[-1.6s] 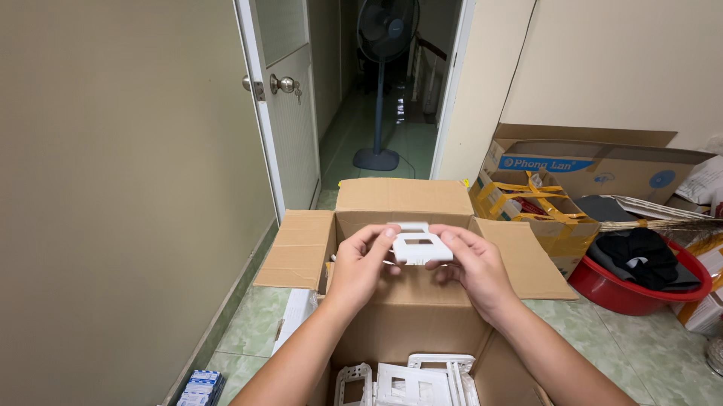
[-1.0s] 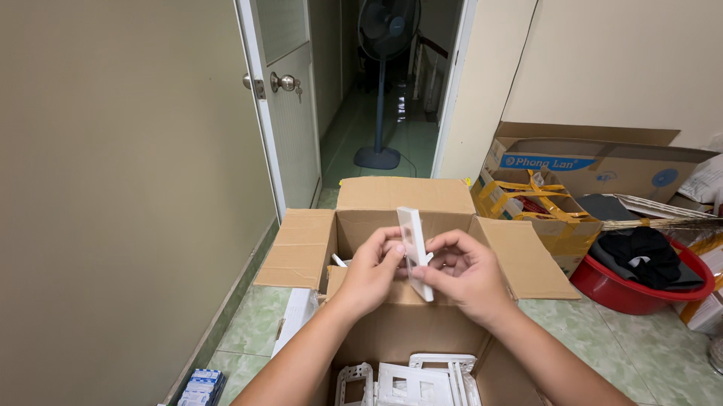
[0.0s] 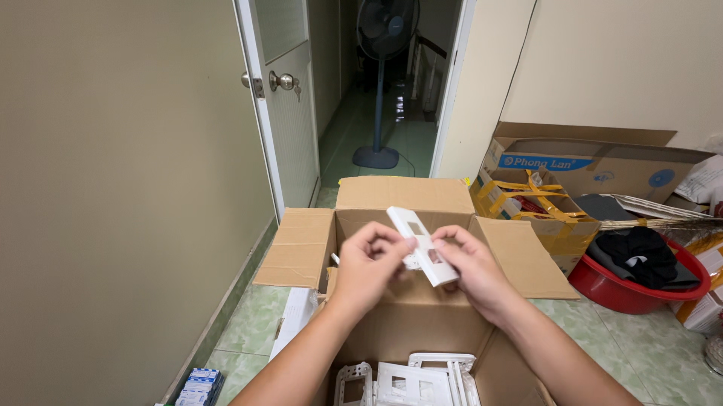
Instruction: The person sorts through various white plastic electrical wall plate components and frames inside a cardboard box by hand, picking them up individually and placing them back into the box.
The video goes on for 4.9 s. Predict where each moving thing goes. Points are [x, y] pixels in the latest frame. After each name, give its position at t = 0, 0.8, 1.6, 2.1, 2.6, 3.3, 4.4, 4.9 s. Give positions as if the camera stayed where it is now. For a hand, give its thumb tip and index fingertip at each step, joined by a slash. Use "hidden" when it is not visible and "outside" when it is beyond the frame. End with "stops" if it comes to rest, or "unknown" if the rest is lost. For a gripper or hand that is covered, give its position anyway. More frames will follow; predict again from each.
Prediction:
white two-hole wall plate: hidden hidden hidden hidden hidden [426, 267] [413, 251] [415, 252]
left hand: [415, 241]/[402, 243] [404, 236]/[394, 255] [401, 239]/[389, 257] [402, 240]/[389, 257] [400, 242]/[388, 259] [402, 240]/[401, 254] [398, 238]/[394, 240] [399, 238]/[384, 224]
right hand: [438, 245]/[431, 238] [410, 382]/[395, 362] [441, 363]/[417, 357] [467, 395]/[480, 388] [464, 394]/[467, 393] [431, 260]/[436, 270] [429, 239]/[425, 241] [429, 238]/[431, 227]

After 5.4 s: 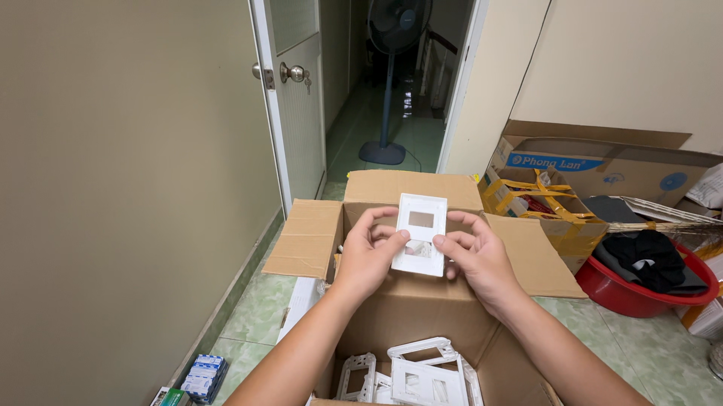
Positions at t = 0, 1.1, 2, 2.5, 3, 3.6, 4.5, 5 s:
white two-hole wall plate: [420, 235] [431, 237] [427, 226] [432, 226] [426, 232] [428, 236] [428, 231] [429, 252]
left hand: [408, 233]/[400, 213] [426, 244]/[418, 235] [410, 237]/[398, 206] [411, 236]/[415, 223] [406, 227]/[412, 220] [403, 236]/[398, 228] [413, 234]/[413, 229] [398, 228]/[389, 242]
right hand: [434, 240]/[447, 218] [437, 234]/[436, 229] [440, 239]/[449, 230] [442, 240]/[451, 237] [448, 235]/[439, 224] [448, 236]/[450, 227] [444, 231]/[439, 221] [440, 237]/[431, 233]

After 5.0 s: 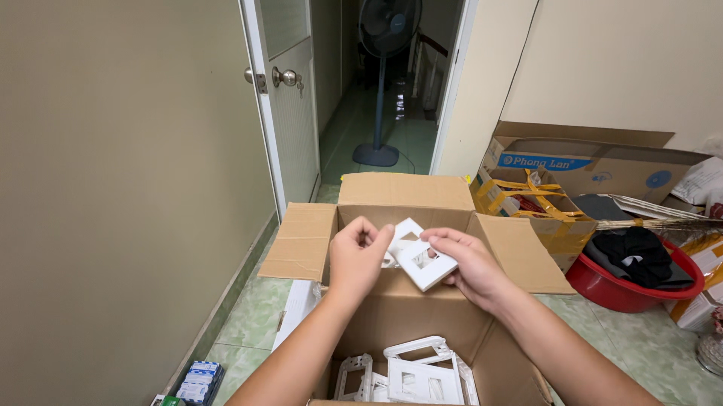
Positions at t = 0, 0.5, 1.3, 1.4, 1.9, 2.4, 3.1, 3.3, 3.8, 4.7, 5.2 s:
white two-hole wall plate: [424, 382] [424, 382] [405, 386] [403, 386] [427, 271] [417, 245] stops
left hand: [390, 230]/[381, 244] [400, 232]/[380, 256] [404, 241]/[383, 261] [403, 240]/[382, 262] [426, 258]/[422, 258] [404, 239]/[399, 227] [402, 237]/[396, 216] [399, 236]/[393, 220] [392, 230]/[401, 233] [394, 239]/[398, 226] [415, 246]/[408, 235]
right hand: [432, 239]/[422, 235] [395, 326]/[388, 330] [406, 389]/[395, 391] [424, 375]/[398, 384] [434, 242]/[431, 222] [426, 235]/[421, 231] [432, 234]/[434, 216] [431, 235]/[440, 219] [437, 230]/[427, 229] [429, 237]/[430, 232] [434, 233]/[426, 228]

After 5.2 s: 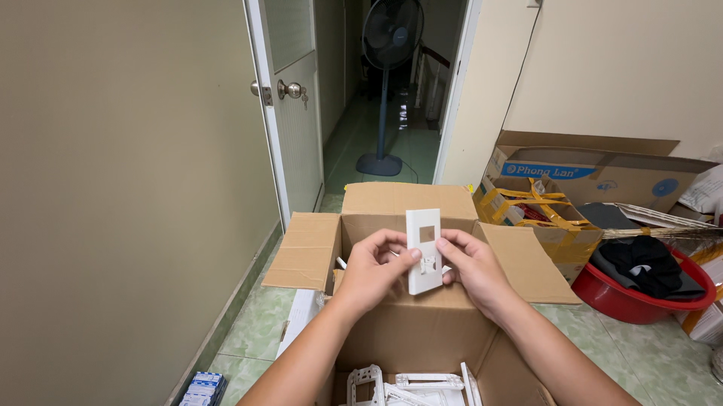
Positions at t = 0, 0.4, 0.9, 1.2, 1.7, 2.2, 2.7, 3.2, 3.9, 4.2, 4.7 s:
white two-hole wall plate: [424, 250] [425, 243] [416, 248] [414, 244] [413, 247] [414, 242] [418, 245] [417, 245] [424, 243] [439, 233] [423, 233]
left hand: [419, 253]/[412, 243] [411, 252]/[408, 245] [406, 250]/[408, 246] [403, 250]/[384, 230] [406, 252]/[397, 237] [409, 248]/[405, 245] [398, 247]/[402, 229] [402, 246]/[399, 223] [418, 251]/[407, 233] [419, 251]/[413, 244] [400, 242]/[400, 236]
right hand: [438, 241]/[430, 236] [444, 241]/[438, 237] [434, 251]/[430, 244] [430, 256]/[432, 244] [426, 263]/[436, 243] [427, 255]/[424, 243] [442, 248]/[433, 230] [431, 253]/[437, 230] [440, 243]/[434, 230] [452, 236]/[446, 226] [441, 243]/[446, 238]

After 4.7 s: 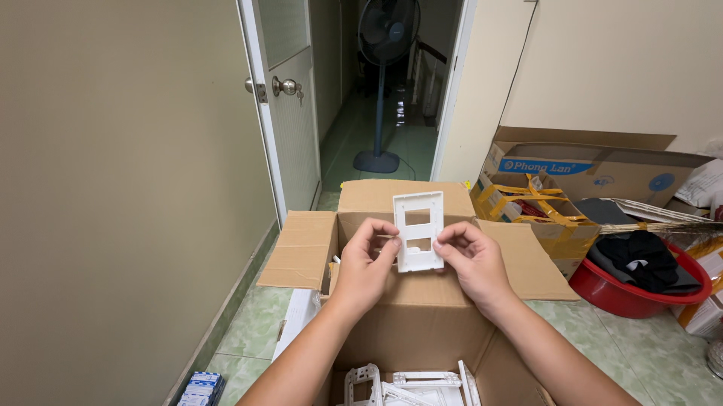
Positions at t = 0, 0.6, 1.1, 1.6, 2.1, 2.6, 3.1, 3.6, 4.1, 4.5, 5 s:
white two-hole wall plate: [419, 231] [419, 239] [405, 241] hidden hidden hidden hidden hidden hidden hidden hidden
white rounded mounting frame: [361, 388] [361, 388] [361, 388] [361, 388] [367, 385] [417, 245] [413, 234] [412, 235] [415, 243] [415, 231] [412, 232]
left hand: [395, 241]/[396, 235] [392, 231]/[400, 225] [378, 232]/[375, 224] [382, 234]/[381, 228] [388, 240]/[388, 236] [411, 248]/[413, 246] [402, 240]/[400, 230] [395, 237]/[386, 221] [389, 230]/[399, 230] [395, 240]/[387, 226] [393, 240]/[393, 220]
right hand: [438, 242]/[443, 237] [444, 232]/[428, 233] [437, 231]/[422, 229] [385, 361]/[378, 361] [378, 388]/[380, 374] [421, 226]/[413, 239] [422, 238]/[423, 225] [426, 238]/[432, 218] [437, 228]/[425, 228] [431, 233]/[443, 226] [424, 239]/[435, 226]

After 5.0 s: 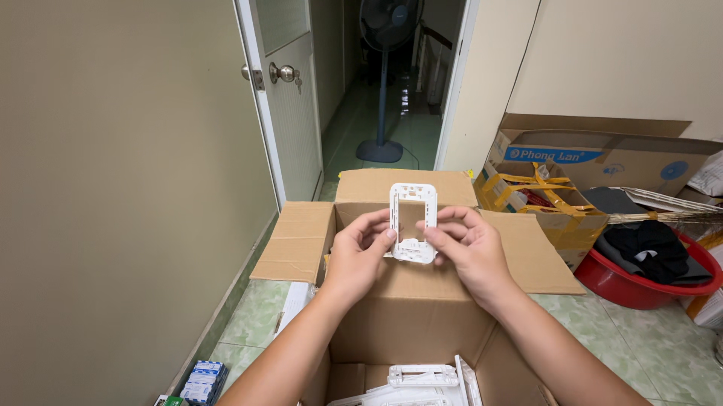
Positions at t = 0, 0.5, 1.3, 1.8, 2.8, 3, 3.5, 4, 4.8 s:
white rounded mounting frame: [412, 223] [426, 241] [417, 222] [416, 221] [414, 237] [415, 229] [419, 242] [402, 248] hidden
white wall plate with one large opening: [461, 380] [461, 380] [461, 380] [461, 380] [461, 380] [461, 380] [461, 380] [461, 380] [479, 402]
left hand: [393, 232]/[392, 210] [436, 270]/[425, 236] [398, 231]/[389, 217] [402, 228]/[396, 204] [398, 240]/[399, 223] [395, 234]/[395, 213] [415, 239]/[401, 225] [385, 222]/[381, 221] [397, 238]/[393, 240]
right hand: [425, 230]/[436, 216] [423, 234]/[416, 222] [429, 231]/[435, 224] [430, 229]/[429, 219] [423, 239]/[438, 231] [433, 227]/[439, 223] [428, 239]/[422, 232] [423, 245]/[417, 231] [486, 384]/[477, 379]

